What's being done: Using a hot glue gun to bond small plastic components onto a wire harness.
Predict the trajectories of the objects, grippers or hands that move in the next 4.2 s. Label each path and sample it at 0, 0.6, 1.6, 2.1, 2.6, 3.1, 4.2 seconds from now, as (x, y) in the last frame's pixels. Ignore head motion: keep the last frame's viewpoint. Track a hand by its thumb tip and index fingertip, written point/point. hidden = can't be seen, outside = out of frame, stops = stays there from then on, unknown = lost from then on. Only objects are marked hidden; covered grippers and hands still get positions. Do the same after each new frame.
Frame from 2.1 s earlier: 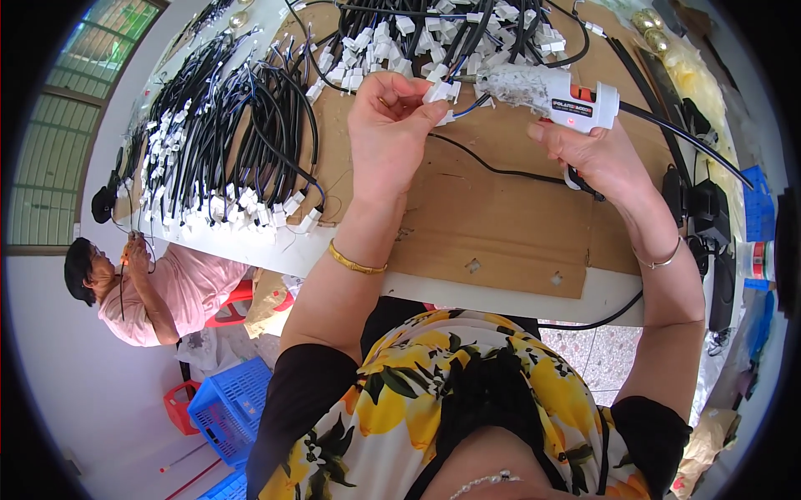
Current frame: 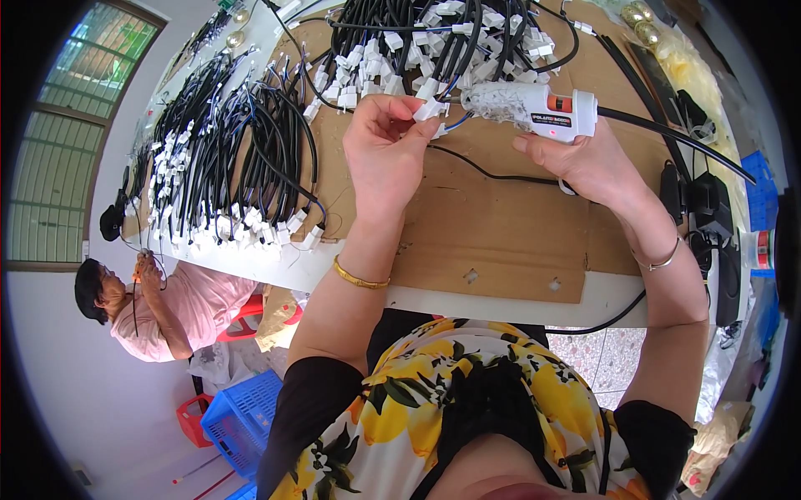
black cable with white connector: (461, 67) (462, 68) (465, 65) (463, 68) (461, 59) (461, 54) (456, 50)
left hand: (432, 123)/(409, 114) (431, 120)/(407, 114) (433, 122)/(409, 113) (431, 120)/(406, 114) (421, 113)/(407, 107) (416, 110)/(413, 103) (412, 112)/(413, 99)

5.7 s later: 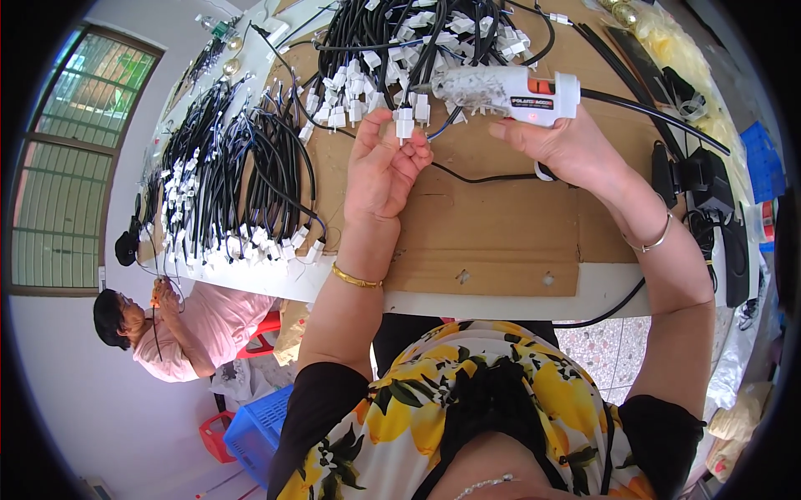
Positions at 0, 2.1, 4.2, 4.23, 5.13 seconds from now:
white hot glue gun: (519, 94) (554, 58) (552, 61) (555, 58) (563, 56)
right hand: (495, 129)/(493, 112) (546, 79)/(548, 86) (535, 82)/(532, 90) (534, 81)/(531, 89) (545, 74)/(536, 85)

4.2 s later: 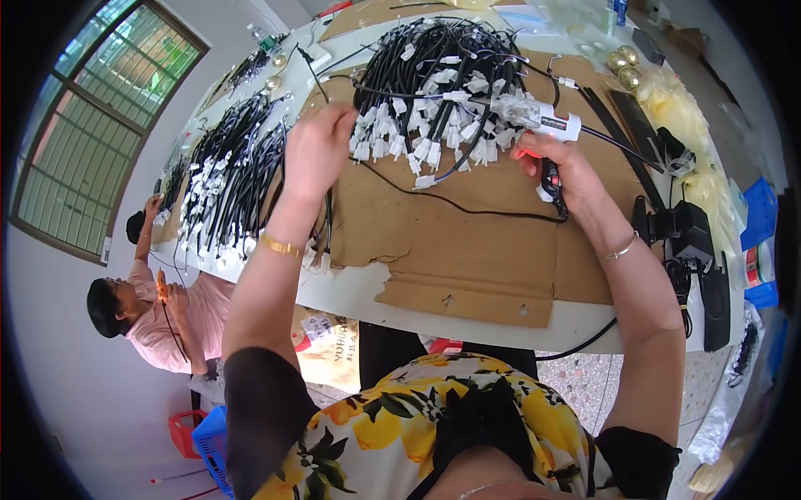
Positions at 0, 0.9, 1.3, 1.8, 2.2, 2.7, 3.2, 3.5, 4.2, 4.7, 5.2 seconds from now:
white hot glue gun: (546, 119) (553, 117) (568, 105) (588, 106) (585, 104) (586, 108) (578, 103) (563, 107) (512, 154) (537, 144) (553, 127)
black cable with white connector: (473, 145) (473, 145) (474, 129) (489, 68) (452, 95) (452, 41) (428, 100) (418, 108) (427, 106) (431, 118) (433, 113)
left hand: (348, 116)/(345, 114) outside (435, 99)/(439, 95) (452, 104)/(460, 73) (434, 126)/(439, 118) (399, 35)/(406, 39) (441, 139)/(442, 125) (439, 162)/(436, 137) (433, 171)/(424, 150) (445, 172)/(439, 153) (424, 150)/(431, 142)
right hand: (526, 138)/(524, 145) (535, 133)/(528, 142) (557, 111)/(544, 122) (575, 106)/(562, 113) (572, 106)/(558, 112) (567, 110)/(557, 115) (563, 106)/(549, 110) (543, 118)/(530, 128) (496, 187)/(498, 177) (525, 172)/(525, 164) (551, 144)/(550, 158)

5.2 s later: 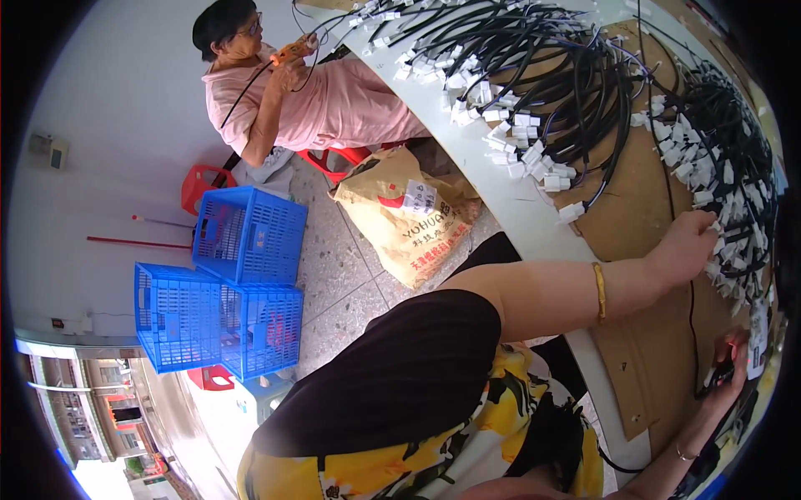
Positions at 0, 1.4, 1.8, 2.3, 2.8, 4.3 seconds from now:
white hot glue gun: (756, 337) (757, 345) (757, 346) (751, 334) (740, 326) (728, 320)
black cable with white connector: (738, 219) (747, 246) (745, 249) (735, 227) (736, 210) (735, 223)
left hand: (716, 236)/(718, 231) (715, 275)/(724, 261) (715, 281)/(722, 262) (707, 265)/(711, 251) (701, 256)/(711, 239) (695, 255)/(701, 242)
right hand: (746, 344)/(735, 344) (743, 360)/(735, 354) (741, 356)/(734, 353) (736, 336)/(732, 326) (719, 333)/(723, 323) (711, 325)/(714, 320)

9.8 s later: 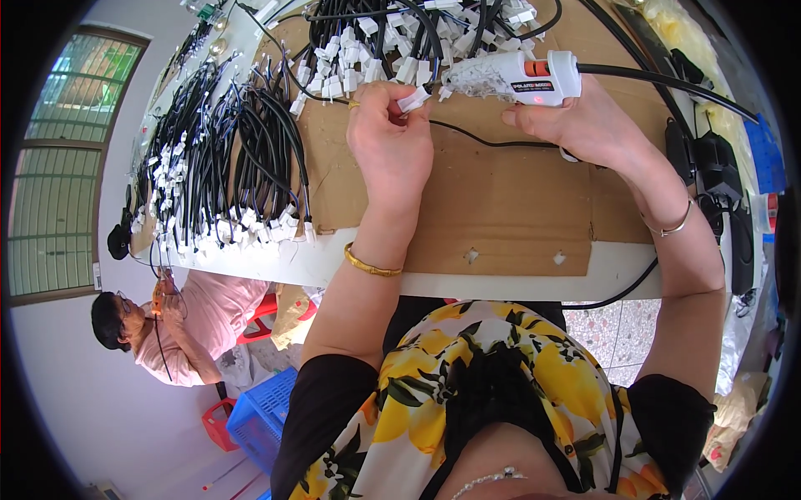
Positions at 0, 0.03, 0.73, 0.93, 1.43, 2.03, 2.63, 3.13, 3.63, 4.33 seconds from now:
left hand: (421, 112)/(408, 99) (422, 110)/(409, 98) (415, 112)/(409, 98) (416, 113)/(410, 98) (415, 106)/(405, 93) (426, 98)/(410, 82) (429, 98)/(404, 84) (425, 95)/(406, 85) (419, 94)/(409, 84) (410, 91)/(411, 84)
right hand: (512, 114)/(520, 110) (512, 115)/(520, 111) (514, 121)/(526, 117) (514, 118)/(521, 112) (515, 120)/(518, 110) (514, 111)/(520, 103) (512, 108)/(520, 99) (512, 104)/(526, 96) (514, 102)/(527, 94) (513, 99)/(521, 91)

